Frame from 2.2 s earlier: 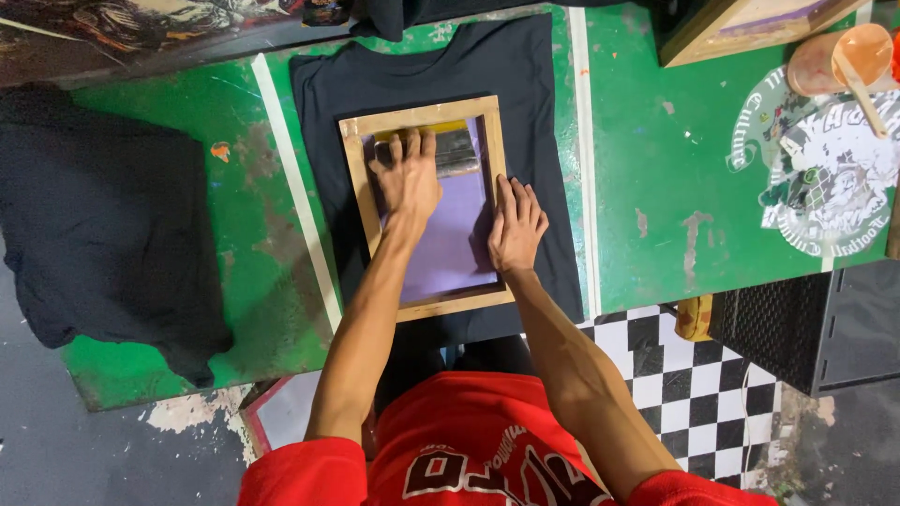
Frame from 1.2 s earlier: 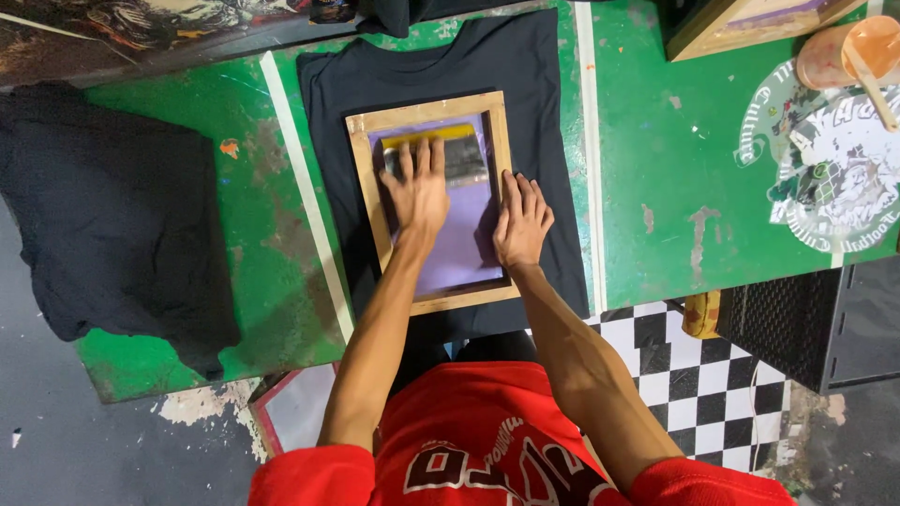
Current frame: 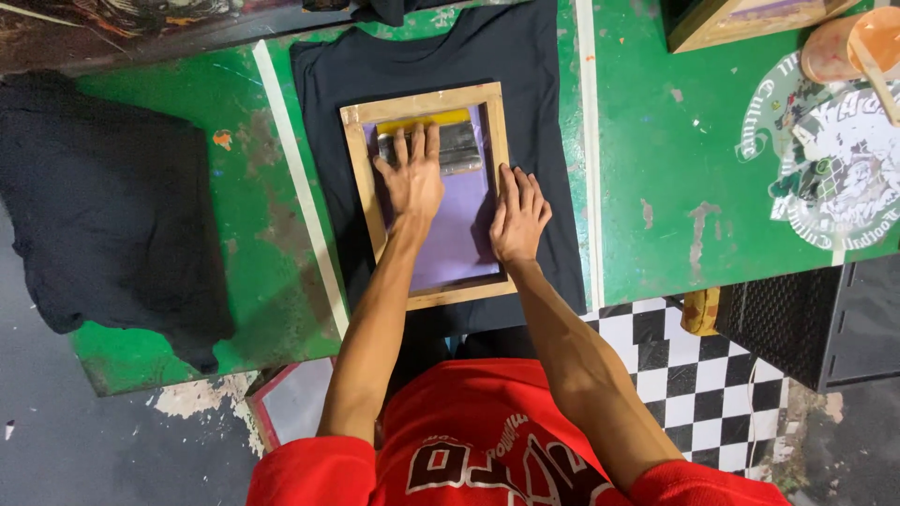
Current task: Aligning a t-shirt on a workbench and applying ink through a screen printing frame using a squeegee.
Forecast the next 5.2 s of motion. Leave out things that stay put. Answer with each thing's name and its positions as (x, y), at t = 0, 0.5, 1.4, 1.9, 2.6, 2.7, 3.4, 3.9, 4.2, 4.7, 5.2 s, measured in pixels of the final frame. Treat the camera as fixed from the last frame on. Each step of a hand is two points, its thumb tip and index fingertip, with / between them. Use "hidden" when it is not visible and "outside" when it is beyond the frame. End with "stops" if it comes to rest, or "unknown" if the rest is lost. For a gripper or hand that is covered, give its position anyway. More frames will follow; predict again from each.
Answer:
yellow-bladed squeegee: (430, 143) (441, 266) (434, 197) (439, 265) (426, 168) (411, 175) stops
small wooden frame with purple screen: (432, 195) (430, 195) (428, 198) (432, 199) (434, 208) (433, 211) (423, 208) (419, 231) (421, 237) (418, 227) (413, 209)
left hand: (427, 176)/(431, 123) (437, 280)/(441, 241) (428, 218)/(434, 176) (436, 285)/(438, 240) (407, 224)/(414, 175) (410, 254)/(401, 213) (390, 312)/(387, 293) (378, 337)/(377, 313) (379, 340)/(377, 315) (385, 331)/(377, 305) (380, 292)/(371, 265)
right hand: (504, 199)/(508, 167) (501, 201)/(504, 167) (499, 204)/(503, 172) (499, 208)/(501, 173) (498, 212)/(501, 182) (496, 212)/(499, 183) (491, 303)/(486, 284) (486, 324)/(494, 292) (486, 327)/(495, 294) (486, 319)/(491, 295) (466, 289)/(485, 257)

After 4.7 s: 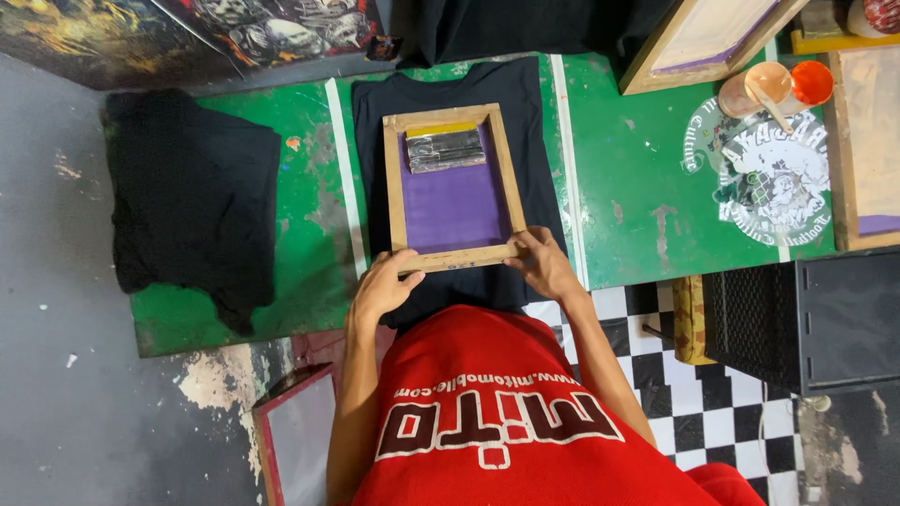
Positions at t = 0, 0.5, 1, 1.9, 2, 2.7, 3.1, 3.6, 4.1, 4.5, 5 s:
small wooden frame with purple screen: (451, 187) (445, 191) (447, 183) (656, 178) (668, 173) (693, 173) (676, 160) stops
black t-shirt with white arched print: (449, 93) (449, 93) (449, 93) (449, 93) (449, 93) (449, 93) (449, 93) (453, 171) (444, 175) (528, 242) (779, 360)
left hand: (420, 272)/(414, 250) (415, 262)/(409, 239) (402, 195)/(389, 191) (602, 190)/(584, 181) (611, 185)/(594, 175) (637, 180)/(607, 166) (554, 189)/(537, 183) (389, 212)/(379, 206) (362, 209)/(354, 211) (412, 177)/(406, 168) (723, 281)/(744, 263)
right hand: (507, 262)/(512, 242) (490, 254)/(507, 229) (496, 183)/(516, 170) (700, 182)/(714, 173) (711, 177)/(726, 168) (727, 177)/(744, 166) (636, 203)/(642, 194) (529, 193)/(548, 187) (545, 198)/(551, 212) (708, 270)/(706, 273) outside

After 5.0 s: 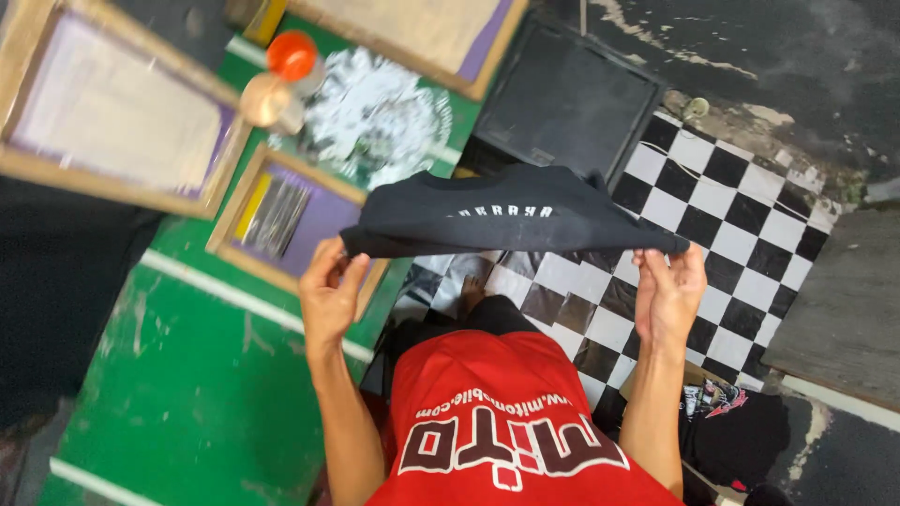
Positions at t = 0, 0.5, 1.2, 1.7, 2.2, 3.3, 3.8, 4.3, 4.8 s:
black t-shirt with white arched print: (506, 218) (693, 143) (471, 213) stops
left hand: (363, 259)/(355, 237) (572, 84)/(565, 61) (567, 113)/(557, 101) (461, 231)/(449, 218) (343, 390)/(332, 378) outside outside outside outside
right hand: (649, 247)/(665, 238) (803, 170)/(816, 173) (607, 122)/(597, 120) (490, 206)/(479, 204) (376, 333)/(376, 321) outside outside outside outside

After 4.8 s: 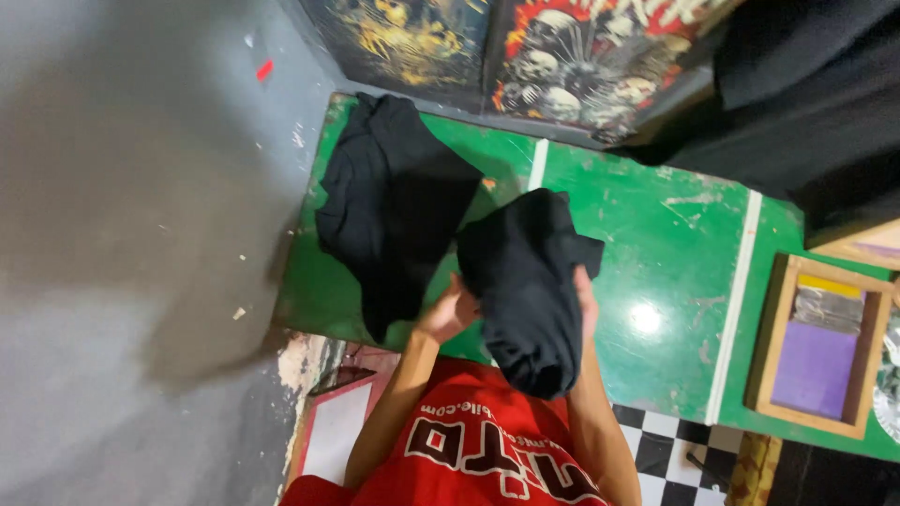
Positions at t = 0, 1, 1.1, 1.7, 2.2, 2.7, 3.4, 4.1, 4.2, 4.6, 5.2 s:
plain black t-shirt: (529, 292) (626, 357) (610, 379) (574, 365) (506, 311) (469, 275) (459, 270) (444, 263) stops
small strip of red tape: (264, 70) (264, 70) (264, 70) (264, 70) (268, 53) (256, 5) (252, 66) (283, 91) (294, 82) (317, 73) (320, 63)
left hand: (463, 277)/(481, 275) (607, 367)/(604, 337) (607, 382)/(608, 343) (499, 283)/(500, 272) (250, 50)/(265, 49) (247, 8)/(257, 1) (271, 84)/(280, 81) (306, 102)/(312, 103) (310, 88)/(316, 91) (334, 92)/(329, 86) (357, 89)/(335, 77)
right hand: (584, 269)/(543, 252) (708, 349)/(702, 325) (674, 356)/(680, 315) (613, 354)/(595, 328) (536, 304)/(533, 281) (489, 262)/(493, 239) (472, 257)/(474, 233) (457, 251)/(461, 225) (458, 250)/(463, 225) (468, 256)/(475, 234) (461, 251)/(472, 229)

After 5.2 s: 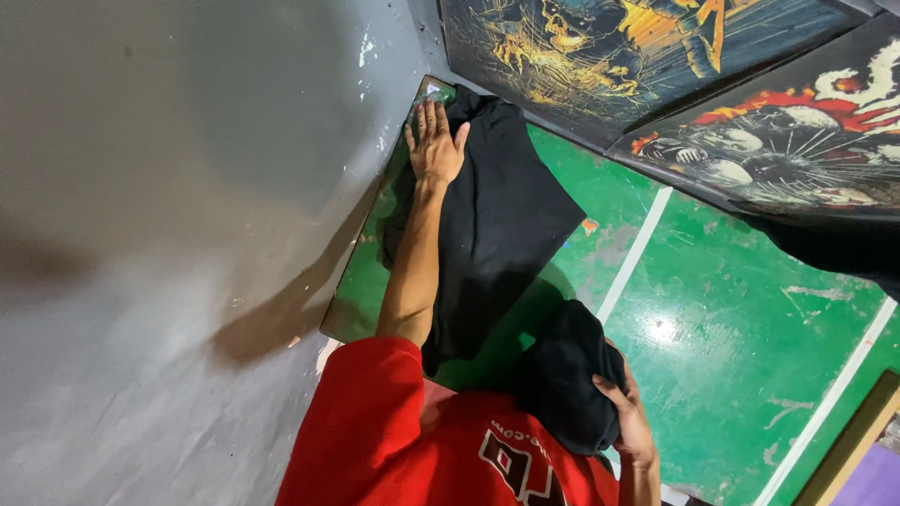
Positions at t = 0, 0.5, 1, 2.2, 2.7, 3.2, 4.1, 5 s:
plain black t-shirt: (571, 375) (569, 379) (571, 372) (654, 457) outside outside outside outside
left hand: (465, 124)/(436, 101) (477, 118)/(450, 85) (474, 131)/(443, 103) (589, 402)/(589, 395) outside (671, 505)/(657, 493) outside/(675, 496) outside
right hand: (595, 379)/(599, 341) (595, 382)/(597, 343) (598, 382)/(600, 339) (718, 505)/(726, 457) outside outside outside outside

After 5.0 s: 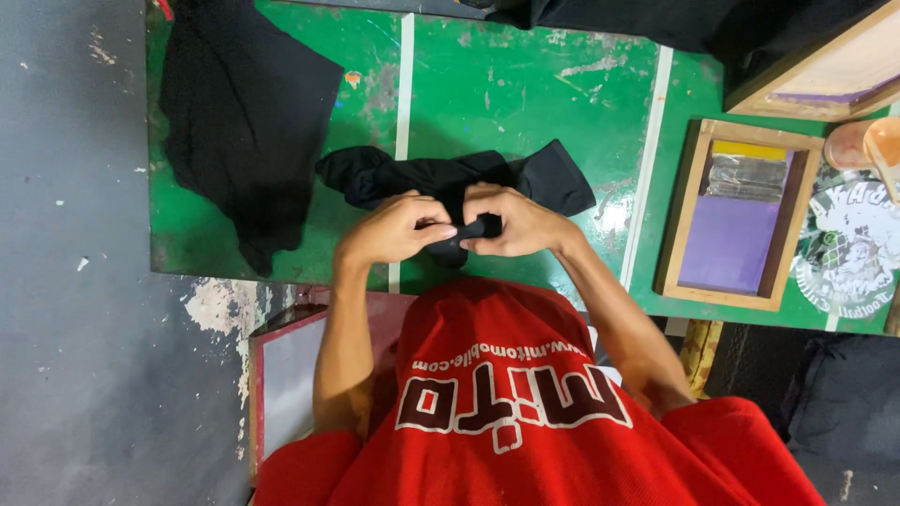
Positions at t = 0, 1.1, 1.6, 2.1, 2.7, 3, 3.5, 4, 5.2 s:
plain black t-shirt: (457, 197) (470, 205) (470, 197) (483, 210) (484, 202) (511, 195) (512, 194) (489, 218) (529, 173)
left hand: (449, 233)/(443, 226) (482, 202)/(485, 144) (483, 182)/(494, 126) (485, 116)/(473, 85) (498, 95)/(499, 47) (500, 175)/(483, 150) (488, 210)/(477, 205) (460, 172)/(502, 179) (452, 192)/(448, 159)
right hand: (470, 243)/(476, 224) (498, 209)/(494, 197) (510, 210)/(516, 208) (524, 203)/(534, 219) (520, 209)/(538, 212) (526, 197)/(517, 150) (556, 129)/(583, 135) (556, 199)/(504, 193) (567, 213)/(576, 208)

